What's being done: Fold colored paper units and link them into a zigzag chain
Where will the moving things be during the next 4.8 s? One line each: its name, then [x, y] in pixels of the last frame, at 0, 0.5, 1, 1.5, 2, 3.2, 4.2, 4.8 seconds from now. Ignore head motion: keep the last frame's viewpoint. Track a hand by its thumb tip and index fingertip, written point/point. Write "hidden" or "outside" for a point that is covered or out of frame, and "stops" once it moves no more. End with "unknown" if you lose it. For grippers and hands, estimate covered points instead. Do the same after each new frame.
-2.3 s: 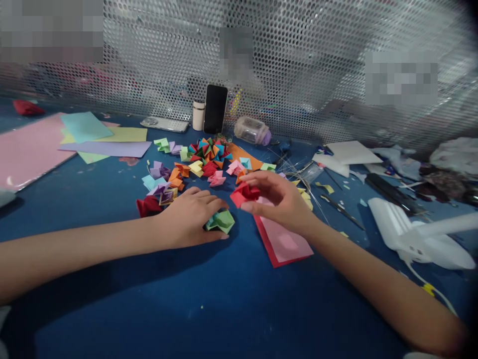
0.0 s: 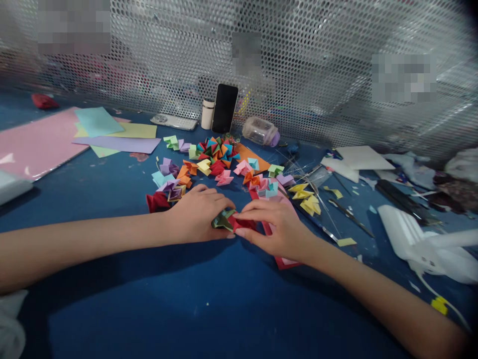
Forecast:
red folded paper unit: [240, 222] [236, 220] [236, 218] [241, 219] [237, 211] stops
left hand: [233, 234]/[233, 211] [234, 236]/[233, 211] [236, 235]/[231, 212] [236, 230]/[230, 215] [232, 220]/[235, 209] [231, 217]/[225, 215] [225, 212]/[220, 215] [229, 221]/[224, 220]
right hand: [238, 231]/[231, 222] [238, 226]/[233, 219] [238, 225]/[237, 219] [237, 213]/[239, 216] [237, 214]/[235, 213] [239, 206]/[234, 205] [240, 215]/[230, 210] [236, 216]/[229, 215]

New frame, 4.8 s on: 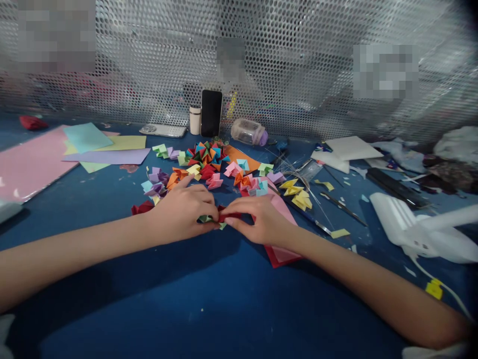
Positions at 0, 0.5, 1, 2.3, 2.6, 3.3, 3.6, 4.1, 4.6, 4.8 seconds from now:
red folded paper unit: [224, 215] [228, 219] [235, 214] [225, 221] [231, 211] [237, 211] [234, 228] [222, 219] [226, 216] [223, 220]
multicolored zigzag paper chain: [211, 218] [208, 220] [214, 218] [211, 220] [213, 212] [212, 205] [220, 226] [217, 201] [223, 203] [218, 205]
left hand: [219, 224]/[215, 223] [218, 227]/[218, 231] [219, 233]/[214, 218] [222, 234]/[222, 215] [218, 221]/[217, 208] [212, 209]/[220, 195] [224, 231]/[224, 219] [216, 213]/[222, 196] [220, 204]/[231, 195] [223, 213]/[227, 209]
right hand: [226, 218]/[219, 218] [229, 222]/[220, 223] [235, 218]/[227, 214] [230, 228]/[232, 225] [235, 215]/[236, 198] [240, 218]/[235, 195] [229, 241]/[235, 208] [235, 223]/[236, 217] [245, 211]/[236, 212] [239, 214]/[232, 214]

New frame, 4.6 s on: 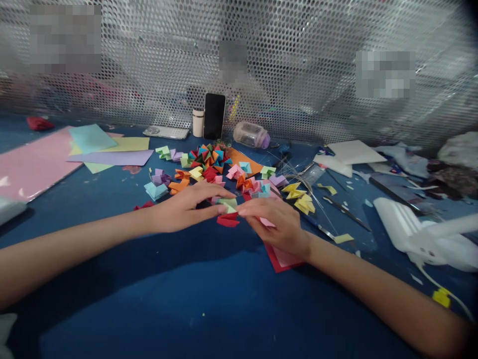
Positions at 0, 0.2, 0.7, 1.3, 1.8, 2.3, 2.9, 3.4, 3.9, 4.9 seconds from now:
left hand: [223, 207]/[234, 198] [226, 216]/[229, 212] [222, 214]/[223, 211] [217, 220]/[230, 214] [214, 222]/[234, 212] [209, 207]/[220, 195] [208, 191]/[218, 173] [219, 228]/[235, 199] [220, 221]/[232, 200] [223, 222]/[225, 197]
right hand: [248, 215]/[239, 215] [241, 218]/[234, 217] [227, 242]/[230, 217] [231, 223]/[235, 214] [230, 226]/[229, 210] [233, 224]/[235, 215] [236, 225]/[234, 221] [235, 222]/[236, 214] [232, 221]/[236, 211] [232, 216]/[234, 206]

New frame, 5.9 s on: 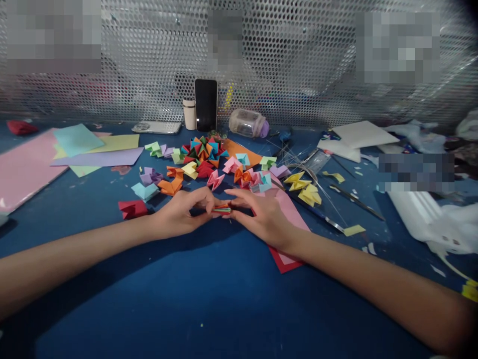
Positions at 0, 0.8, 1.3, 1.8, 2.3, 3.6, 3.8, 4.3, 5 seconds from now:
red folded paper unit: [223, 214] [235, 201] [250, 205] [269, 187] [274, 185] [262, 213] [272, 207] [281, 202] [281, 201]
multicolored zigzag paper chain: [222, 209] [221, 200] [223, 194] [228, 180] [231, 178] [211, 209] [214, 208] [218, 203] [219, 204]
left hand: [215, 213]/[207, 213] [220, 199]/[222, 190] [220, 209]/[218, 184] [214, 191]/[206, 169] [211, 191]/[198, 173] [168, 219]/[166, 202] [166, 220]/[164, 202] stops
right hand: [231, 214]/[224, 193] [227, 215]/[224, 191] [232, 220]/[234, 180] [253, 195]/[256, 169] [258, 190]/[264, 166] [263, 231]/[260, 204] [274, 219]/[270, 197] [286, 210]/[281, 191] [285, 209]/[282, 191]

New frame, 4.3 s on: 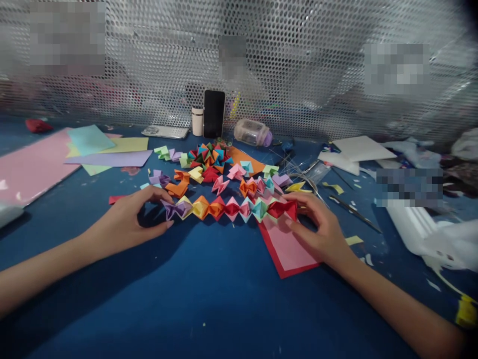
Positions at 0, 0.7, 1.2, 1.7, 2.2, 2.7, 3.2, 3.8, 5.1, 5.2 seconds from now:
red folded paper unit: [282, 209] [282, 209] [264, 227] [237, 228] [240, 225] [236, 227] [235, 223] [234, 239] [233, 209] [232, 210]
left hand: [169, 218]/[169, 201] [169, 221]/[171, 203] [175, 231]/[180, 216] [206, 235]/[212, 230] [214, 241]/[213, 233] [210, 237]/[221, 231] [213, 237]/[213, 231] [208, 234]/[220, 234] [216, 233]/[221, 232] [216, 233]/[221, 232]
right hand: [287, 217]/[283, 199] [287, 217]/[284, 199] [269, 234]/[267, 221] [233, 225]/[232, 219] [250, 235]/[242, 227] [240, 244]/[241, 229] [233, 240]/[244, 227] [239, 262]/[237, 248] [237, 208]/[233, 207] [237, 208]/[232, 206]

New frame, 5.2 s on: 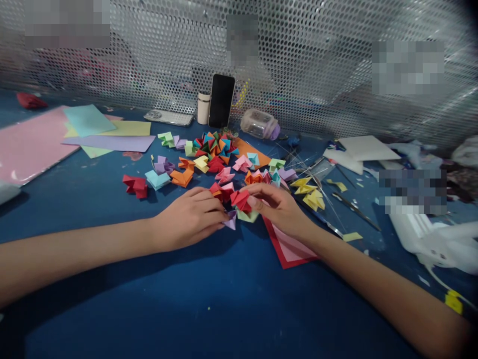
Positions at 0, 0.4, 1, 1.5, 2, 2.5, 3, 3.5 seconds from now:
red folded paper unit: [240, 200] [239, 201] [236, 205] [244, 205] [242, 200] [243, 205] [242, 205] [245, 210]
multicolored zigzag paper chain: [223, 194] [222, 194] [224, 205] [232, 203] [235, 199] [236, 202] stops
left hand: [222, 223]/[226, 222] [221, 221]/[225, 220] [234, 211]/[245, 201] [241, 210]/[245, 204] [241, 205]/[242, 199] [243, 211]/[240, 204] [243, 209]/[240, 203] [243, 216]/[243, 212]
right hand: [246, 199]/[240, 197] [245, 204]/[241, 203] [240, 214]/[240, 208] [256, 215]/[257, 201] [259, 217]/[258, 202] [252, 224]/[255, 211] [256, 222]/[253, 217] [256, 222]/[252, 217]

